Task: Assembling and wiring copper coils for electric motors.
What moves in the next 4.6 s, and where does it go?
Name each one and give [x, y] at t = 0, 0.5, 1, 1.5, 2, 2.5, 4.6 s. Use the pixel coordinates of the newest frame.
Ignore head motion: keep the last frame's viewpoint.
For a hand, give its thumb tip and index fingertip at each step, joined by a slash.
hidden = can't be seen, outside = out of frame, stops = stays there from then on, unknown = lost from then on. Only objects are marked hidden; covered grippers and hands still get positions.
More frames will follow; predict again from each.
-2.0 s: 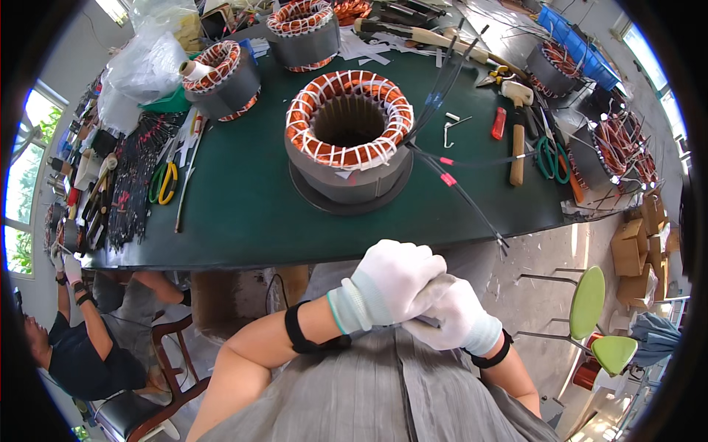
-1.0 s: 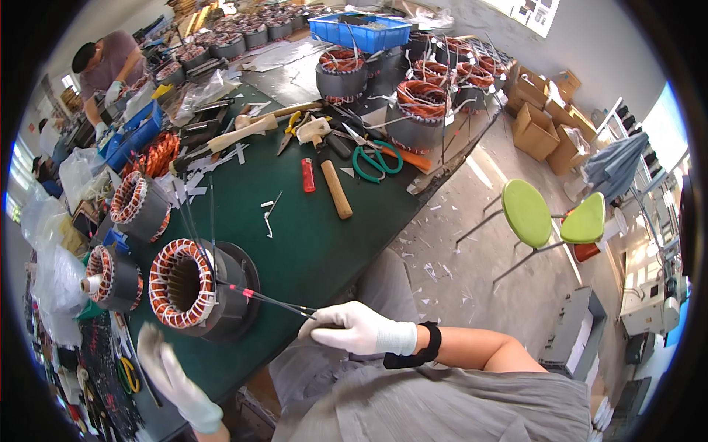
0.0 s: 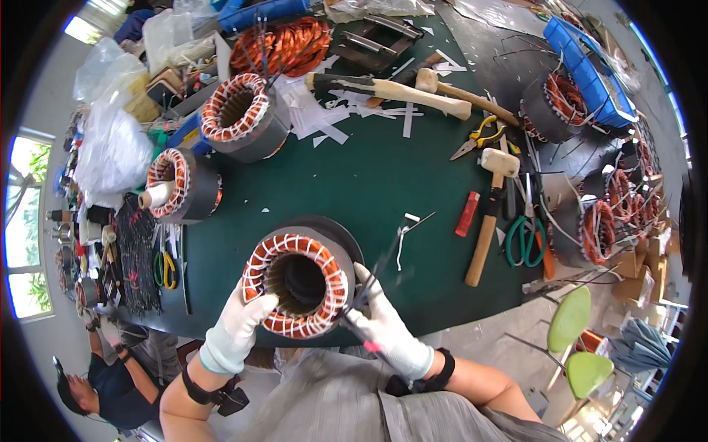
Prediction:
copper stator with white lacing: [301, 278] [340, 102] stops
purple smartphone: hidden hidden [627, 106] [627, 106] [627, 106] [627, 106] [577, 229]
blue bin of white sleeves: [589, 71] [589, 71] [589, 71] [589, 71] [589, 71] [589, 71] [484, 20]
left hand: [270, 293]/[275, 264] [269, 143]/[282, 138] [570, 313]/[587, 312] [649, 231]/[654, 232] [666, 185]/[667, 187] [632, 117]/[626, 106] [598, 235]/[553, 216]
right hand: [340, 302]/[359, 259] [441, 254]/[426, 244] [619, 330]/[610, 324] unknown

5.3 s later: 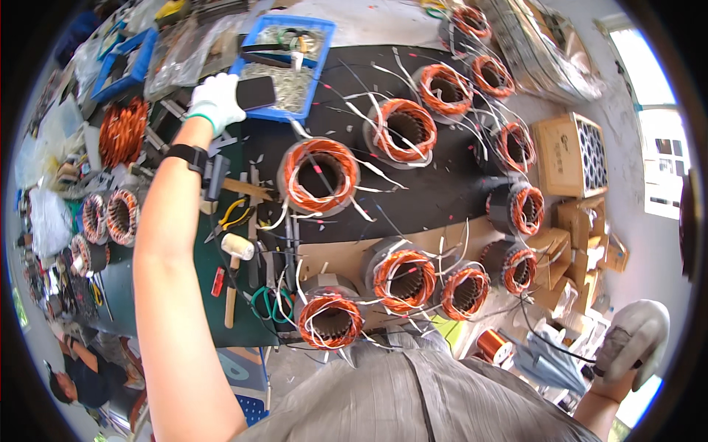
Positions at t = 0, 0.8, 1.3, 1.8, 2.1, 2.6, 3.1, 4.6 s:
unlaced copper stator with loose leads: [399, 133] [385, 134] [428, 141] [501, 257] [427, 370] [245, 391] [165, 364] [137, 314]
blue-backed chair with cushion: [246, 387] [246, 387] [246, 387] [246, 387] [246, 387] [246, 387] [246, 387] [194, 386]
left hand: [242, 111]/[235, 81] [384, 124]/[352, 131] [408, 137]/[389, 136] [462, 280]/[443, 244] [376, 383]/[340, 354] [214, 392]/[200, 379] [151, 371]/[146, 363] [194, 375]/[198, 374]
right hand: [622, 395]/[604, 378] [402, 141]/[397, 140] [453, 158]/[453, 129] [518, 305]/[523, 231] [438, 411]/[443, 362] [263, 417]/[260, 369] [173, 376]/[178, 330] [303, 365]/[309, 368]

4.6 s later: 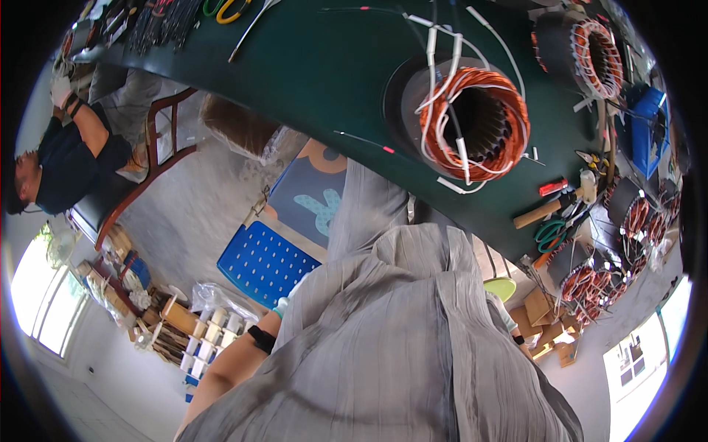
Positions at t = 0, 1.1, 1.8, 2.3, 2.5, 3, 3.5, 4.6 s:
blue-backed chair with cushion: [288, 230] [247, 230] hidden hidden hidden [292, 182] hidden hidden
thin metal lacing needle: [541, 168] [541, 168] [541, 168] [541, 168] [541, 168] [541, 168] [541, 168] [443, 219]
short white cord scrap: [523, 166] [523, 166] [523, 166] [523, 166] [523, 166] [523, 166] [523, 166] [421, 181]
left hand: [343, 228]/[341, 227] [307, 142]/[310, 136] [317, 142]/[315, 145] [287, 190]/[289, 184] [282, 184]/[287, 177] [245, 200]/[247, 196] [320, 160]/[328, 155] [429, 203]/[428, 199]
right hand: [467, 277]/[458, 279] [405, 181]/[405, 175] [378, 85]/[375, 79] [383, 104]/[380, 96] [389, 100]/[386, 91] [411, 121]/[406, 111] [422, 250]/[422, 239] [454, 219]/[457, 218]

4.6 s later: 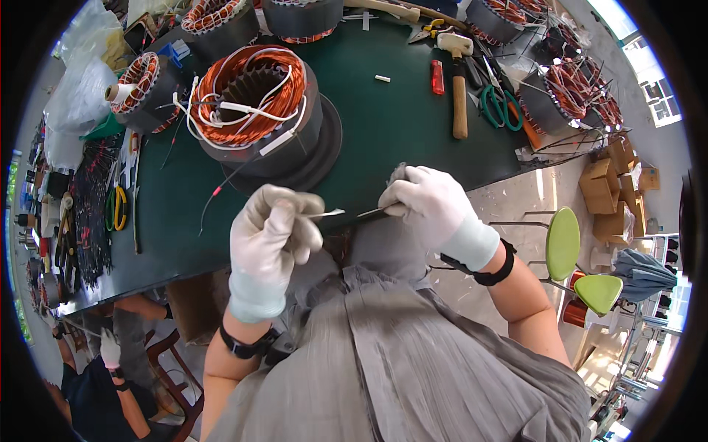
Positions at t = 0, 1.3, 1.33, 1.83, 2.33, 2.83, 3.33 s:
thin metal lacing needle: [373, 211] [305, 324] [302, 323] [274, 276] hidden hidden hidden
spool of white cord: [120, 94] [120, 94] [120, 94] [120, 94] [87, 62] hidden [67, 92]
left hand: [297, 196]/[309, 202] [271, 306]/[270, 276] [270, 300]/[273, 273] [102, 132]/[104, 124] [53, 87]/[54, 81] unknown
right hand: [396, 206]/[395, 201] [281, 298]/[275, 298] [279, 291]/[274, 292] [298, 259]/[285, 258] [201, 250]/[181, 227] unknown

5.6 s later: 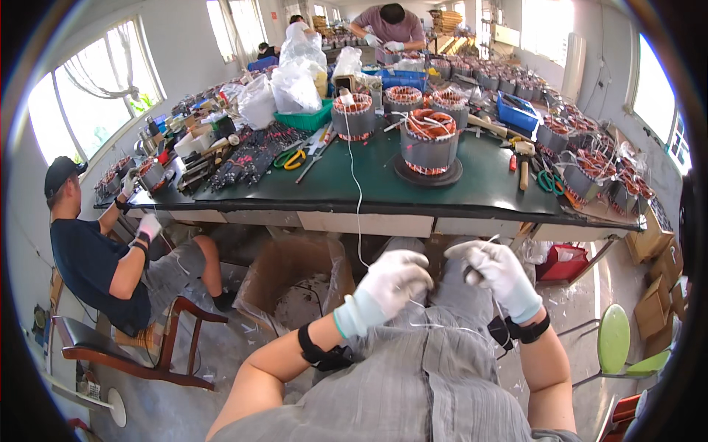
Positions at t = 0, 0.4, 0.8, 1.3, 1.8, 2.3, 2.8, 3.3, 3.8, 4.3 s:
thin metal lacing needle: hidden [420, 271] [435, 275] [407, 253] [415, 263] [450, 296] [448, 297] [444, 298] [436, 299] hidden
long white lacing cord: [415, 315] [430, 268] [456, 316] [424, 298] [431, 301] [456, 309] [452, 305] [454, 315] [423, 284] [455, 237]
left hand: [422, 283]/[426, 280] [422, 250]/[426, 241] [431, 273]/[434, 268] [408, 255]/[410, 257] [420, 273]/[423, 267] [445, 308]/[453, 297] [438, 304]/[447, 295] [439, 304]/[442, 297] [411, 260]/[416, 261] [487, 280]/[491, 274]
right hand: [467, 251]/[450, 256] [423, 279]/[414, 288] [442, 283]/[426, 272] [454, 284]/[447, 283] [446, 294]/[442, 291] [463, 294]/[459, 286] [456, 293]/[455, 284] [450, 296]/[447, 289] [436, 302]/[437, 297] [465, 169]/[454, 152]

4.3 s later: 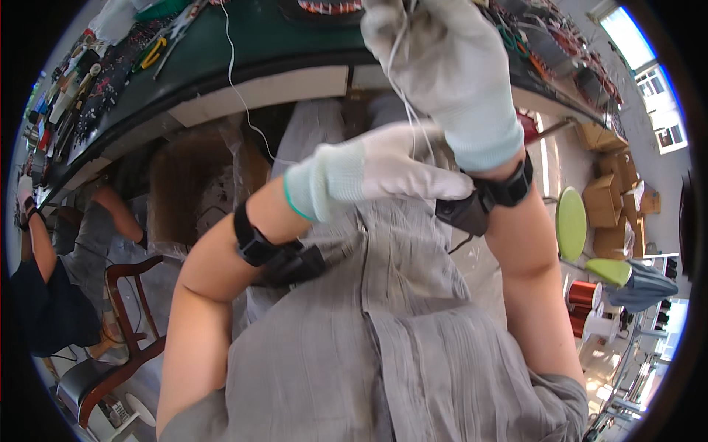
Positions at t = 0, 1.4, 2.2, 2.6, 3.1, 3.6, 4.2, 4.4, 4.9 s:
thin metal lacing needle: hidden [594, 51] hidden hidden [540, 40] hidden hidden hidden hidden
long white lacing cord: [407, 105] [347, 68] [359, 87] [375, 124] [369, 137] [284, 119] [253, 138] [202, 127] [324, 108]
teal-handled scissors: [517, 43] [517, 43] [517, 43] [517, 43] [516, 57] [518, 40] [255, 48] [227, 48] [434, 22]
left hand: [461, 177]/[462, 163] [183, 35]/[184, 32] [108, 13]/[104, 7] [110, 62]/[132, 65] [173, 52]/[187, 64] [169, 32]/[193, 50] [177, 11]/[184, 15] [196, 14]/[203, 30] [173, 62]/[197, 23]
right hand: outside [563, 42]/[544, 24] [645, 227]/[644, 220] [515, 48]/[510, 46] [527, 43]/[533, 50] [494, 22]/[476, 18] [230, 7]/[207, 39] outside/[216, 29] [462, 6]/outside

